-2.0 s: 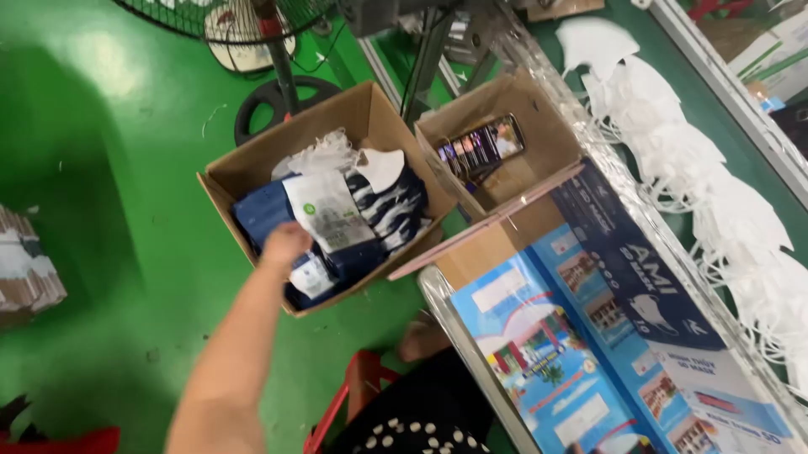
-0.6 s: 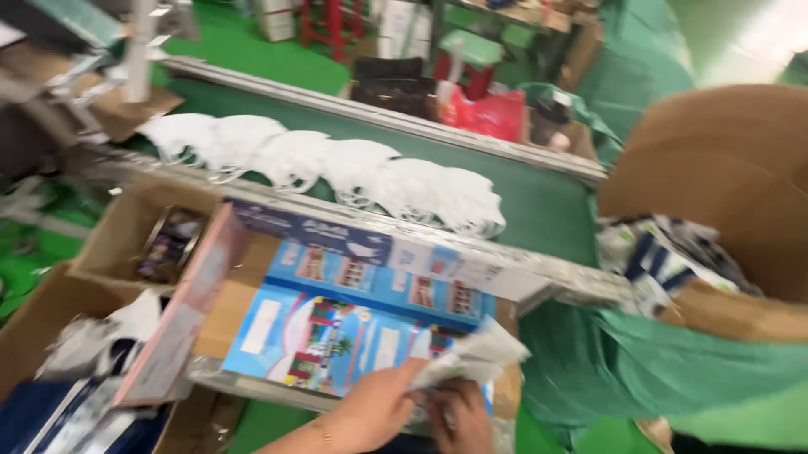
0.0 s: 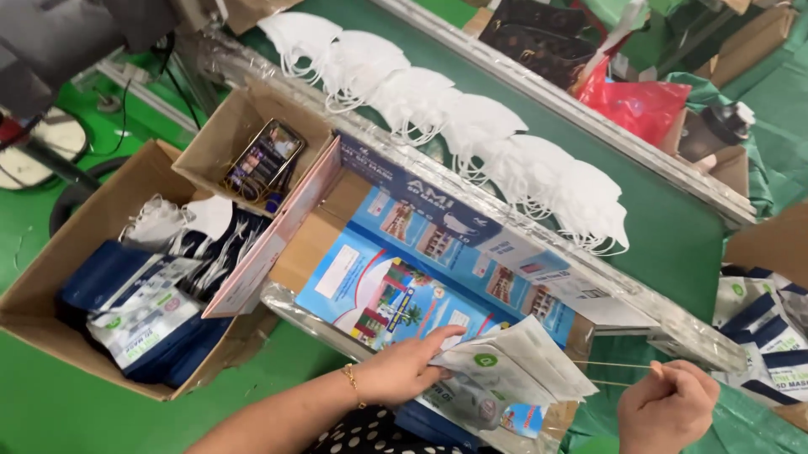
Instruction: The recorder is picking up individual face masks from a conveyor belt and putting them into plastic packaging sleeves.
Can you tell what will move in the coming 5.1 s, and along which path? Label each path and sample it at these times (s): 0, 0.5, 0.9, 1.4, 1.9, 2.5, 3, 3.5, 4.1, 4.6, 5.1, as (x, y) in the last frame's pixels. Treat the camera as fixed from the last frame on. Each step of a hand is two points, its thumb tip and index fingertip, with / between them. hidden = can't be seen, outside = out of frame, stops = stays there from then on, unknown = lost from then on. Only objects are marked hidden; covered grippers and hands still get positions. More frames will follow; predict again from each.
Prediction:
bundle of white and navy packaging sleeves: (499, 376) (356, 225) (368, 225) stops
thin yellow rubber band: (619, 373) (507, 351) (428, 336) hidden hidden hidden hidden hidden hidden hidden hidden
stack of white face masks: (591, 204) (591, 204) (591, 204) (591, 204) (582, 189) (516, 318) (497, 321) (497, 318) (515, 311) (500, 305) (528, 316)
white and navy mask sleeve: hidden hidden hidden hidden hidden hidden hidden hidden (360, 232) (445, 245) (460, 292)
left hand: (448, 376)/(461, 330) (349, 248)/(344, 243) (426, 353)/(435, 323) (333, 173)/(328, 155) (561, 209)/(561, 201) (476, 335)/(498, 266) (457, 322)/(470, 304) (456, 322)/(470, 317) (384, 246)/(379, 242) (471, 286)/(464, 281) (495, 309)/(489, 296)
right hand: (667, 363)/(677, 375) (568, 336)/(570, 333) (427, 352)/(431, 345) (455, 379)/(464, 349) (458, 382)/(465, 367) (501, 353)/(518, 331) (451, 348)/(484, 318) (469, 335)/(500, 310) (501, 336)/(508, 323) (477, 325)/(498, 297) (483, 342)/(483, 324)

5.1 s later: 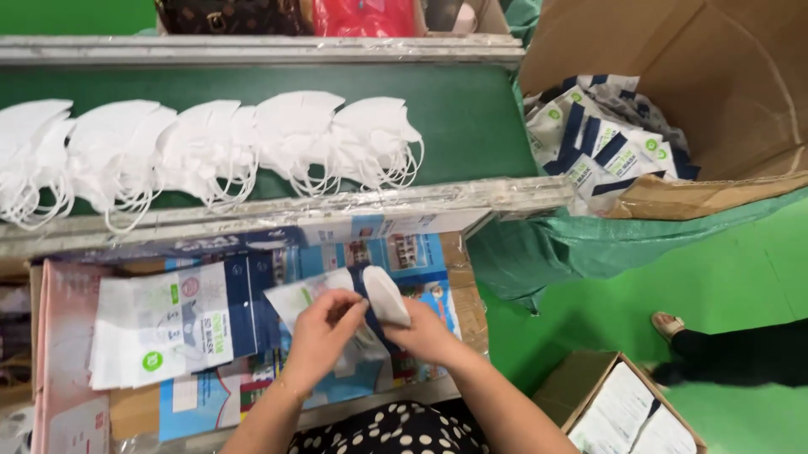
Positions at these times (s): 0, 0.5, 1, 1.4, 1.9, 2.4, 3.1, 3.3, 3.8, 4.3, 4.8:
stack of white face masks: (376, 136) (376, 136) (376, 136) (376, 136) (422, 167) (377, 312) (444, 323) (379, 317) (377, 304) (378, 324) hidden
white and navy mask sleeve: (326, 309) (362, 352) (383, 366) (510, 181) hidden hidden hidden hidden hidden hidden hidden
white and navy mask sleeve: hidden hidden hidden hidden hidden (193, 322) (192, 319) (191, 329) (304, 291) (345, 362) (351, 376)
left hand: (360, 305)/(351, 295) (370, 329)/(372, 324) (369, 348)/(359, 340) (362, 200)/(356, 166) (411, 188)/(411, 166) (360, 335)/(354, 267) (250, 311)/(244, 295) (241, 307)/(235, 307) (343, 325)/(329, 323) (344, 317)/(347, 311) (360, 337)/(349, 330)
right hand: (380, 331)/(372, 313) (399, 370)/(396, 360) (382, 339)/(383, 335) (528, 247)/(509, 231) (472, 296)/(472, 272) (385, 327)/(390, 284) (420, 309)/(417, 310) (401, 323)/(384, 312) (374, 308)/(381, 290) (379, 357)/(370, 348) (382, 369)/(381, 355)

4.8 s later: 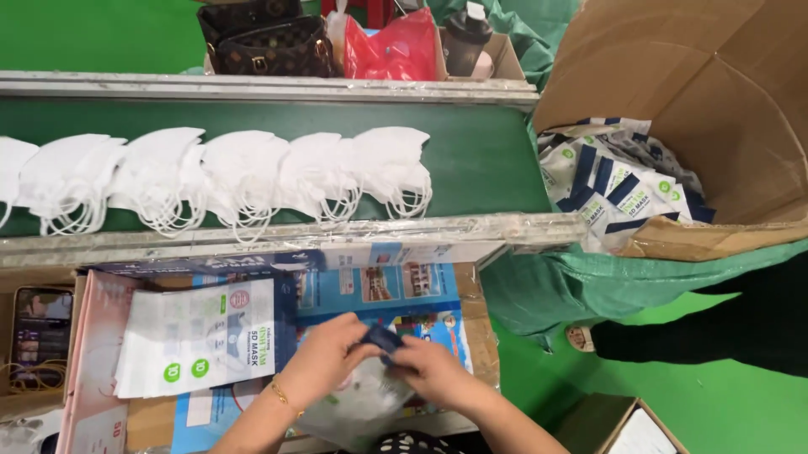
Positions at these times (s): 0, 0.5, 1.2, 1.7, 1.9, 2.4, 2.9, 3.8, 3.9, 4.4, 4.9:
stack of white face masks: (391, 164) (391, 164) (473, 210) (379, 321) (388, 331) (474, 350) (385, 333) (385, 330) (374, 331) (373, 345) hidden
white and navy mask sleeve: (364, 385) (390, 354) (548, 152) stops
white and navy mask sleeve: hidden hidden hidden (213, 330) (213, 330) (206, 321) (231, 326) (316, 323) (320, 321) (338, 381) (352, 369)
left hand: (375, 346)/(364, 338) (392, 329)/(382, 325) (444, 224)/(454, 197) (369, 359)/(374, 293) (370, 339)/(381, 299) (284, 331)/(278, 311) (297, 329)/(296, 325) (356, 353)/(348, 353) (354, 351)/(343, 352) (349, 337)/(338, 314) (342, 330)/(340, 326)
right hand: (394, 380)/(393, 366) (418, 339)/(415, 337) (504, 288)/(530, 248) (388, 338)/(389, 314) (387, 334)/(384, 315) (426, 348)/(414, 341) (418, 355)/(396, 327) (379, 334)/(387, 323) (367, 351)/(366, 336) (371, 371)/(364, 348) (378, 398)/(365, 349)

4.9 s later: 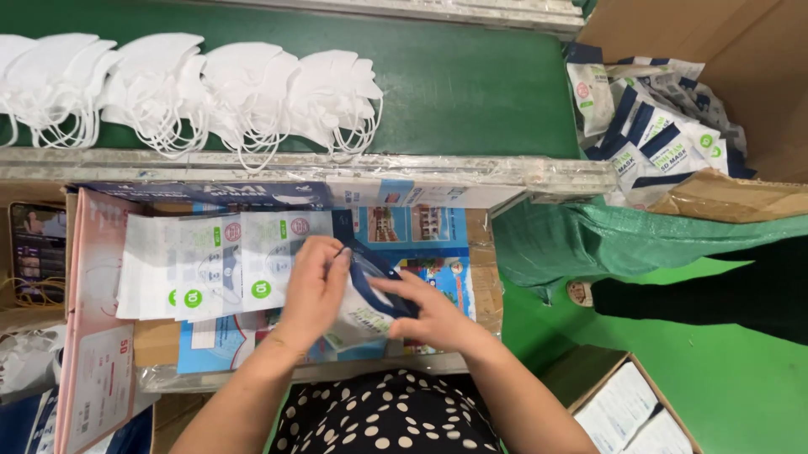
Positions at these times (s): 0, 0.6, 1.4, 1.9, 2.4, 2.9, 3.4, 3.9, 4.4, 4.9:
stack of white face masks: (335, 96) (335, 96) (491, 121) (403, 272) (412, 275) (565, 358) (377, 305) (403, 264) (382, 291) hidden
white and navy mask sleeve: (364, 306) (385, 319) (639, 74) stops
white and navy mask sleeve: (278, 256) (278, 256) (278, 256) (278, 256) (278, 256) (287, 254) (316, 247) (347, 252) (368, 332) (379, 317)
left hand: (353, 267)/(350, 263) (392, 295)/(381, 288) (461, 144)/(469, 116) (377, 297)/(392, 232) (394, 293)/(409, 230) (351, 264)/(338, 237) (362, 257)/(350, 259) (378, 269)/(370, 271) (392, 312)/(394, 276) (394, 280)/(383, 282)
right hand: (386, 336)/(374, 288) (406, 299)/(399, 286) (482, 263)/(482, 238) (406, 288)/(416, 251) (405, 286)/(405, 258) (478, 304)/(465, 287) (388, 313)/(387, 294) (400, 289)/(396, 271) (401, 325)/(393, 317) (402, 288)/(397, 278)

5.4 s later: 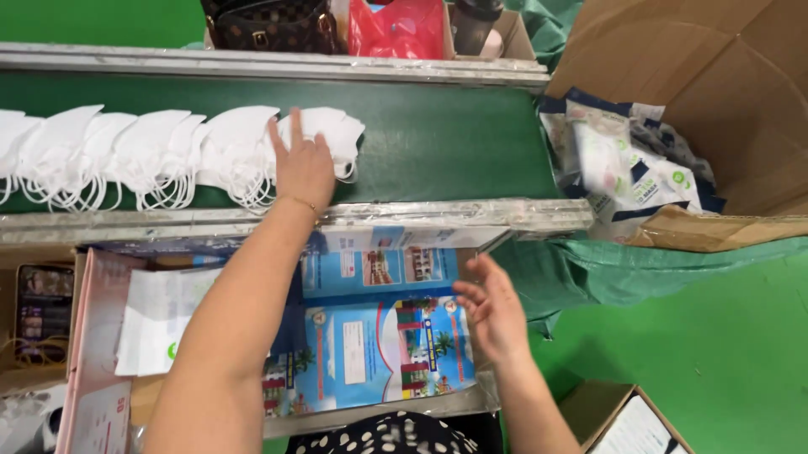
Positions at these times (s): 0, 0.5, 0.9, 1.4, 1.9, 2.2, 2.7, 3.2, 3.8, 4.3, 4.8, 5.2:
stack of white face masks: (322, 139) (412, 301) (401, 310) (405, 312) (426, 348) (391, 328) (393, 292) (389, 313) hidden hidden hidden hidden
stack of white face masks: (237, 151) (237, 151) (237, 151) (237, 151) (237, 151) (237, 151) (237, 151) (237, 151) (237, 151) (321, 143) (413, 299) (394, 307)
white and navy mask sleeve: (229, 312) (229, 312) (229, 312) (229, 312) (224, 310) (240, 303) (333, 292) (362, 363) (375, 355) (580, 145) stops
left hand: (326, 173)/(314, 127) (364, 315)/(336, 251) (379, 320)/(396, 278) (333, 315)/(336, 280) (280, 310)/(273, 298) (283, 298)/(274, 297) (359, 320)/(352, 318) (365, 330)/(364, 310) (383, 323)/(369, 321) (341, 162)/(326, 127) (358, 316)/(331, 252) (383, 311)/(384, 266)
right hand: (499, 276)/(487, 257) (426, 305)/(429, 289) (398, 331)/(399, 300) (416, 328)/(408, 308) (441, 316)/(434, 308) (401, 332)/(401, 316) (391, 299)/(392, 286) (391, 343)/(383, 329) (388, 322)/(389, 319) (501, 273)/(490, 252) (429, 303)/(434, 284) (384, 329)/(388, 301)

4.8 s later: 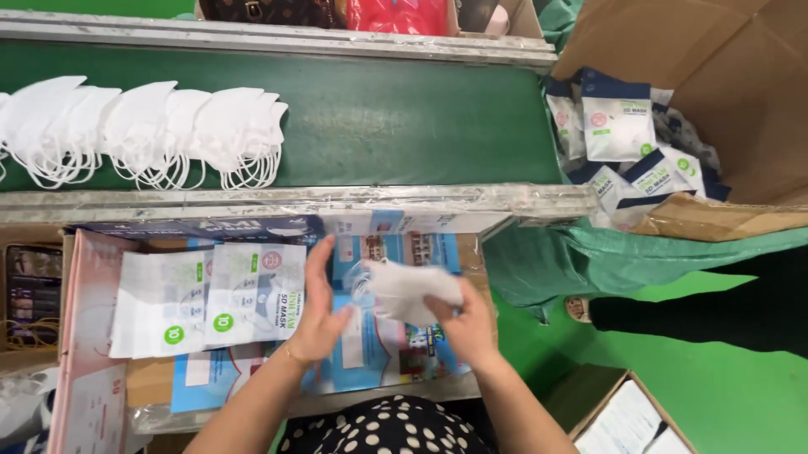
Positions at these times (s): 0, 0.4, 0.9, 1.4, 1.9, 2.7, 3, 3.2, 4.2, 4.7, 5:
stack of white face masks: (410, 291) (388, 300) (381, 302) (410, 324) (340, 320) (383, 311) hidden hidden hidden hidden hidden
stack of white face masks: (240, 131) (240, 131) (240, 131) (240, 131) (240, 131) (240, 131) (240, 131) (240, 131) (447, 243) (420, 294) (425, 302)
white and navy mask sleeve: (259, 294) (259, 294) (259, 294) (252, 290) (279, 291) (348, 357) (365, 350) (359, 360) (606, 131) stops
left hand: (354, 307)/(327, 243) (380, 303)/(382, 258) (362, 315)/(374, 268) (309, 286)/(298, 288) (351, 310)/(343, 304) (360, 291)/(355, 285) (381, 318)/(373, 306) (378, 316)/(375, 307) (417, 254)/(424, 231) (396, 317)/(404, 251) (400, 309)/(421, 265)
right hand: (427, 295)/(432, 276) (382, 321)/(386, 292) (397, 312)/(389, 291) (442, 324)/(439, 302) (363, 323)/(365, 301) (385, 323)/(377, 299) (393, 329)/(382, 322) (406, 323)/(396, 287) (460, 295)/(516, 240) (411, 308)/(413, 284) (403, 311)/(412, 283)

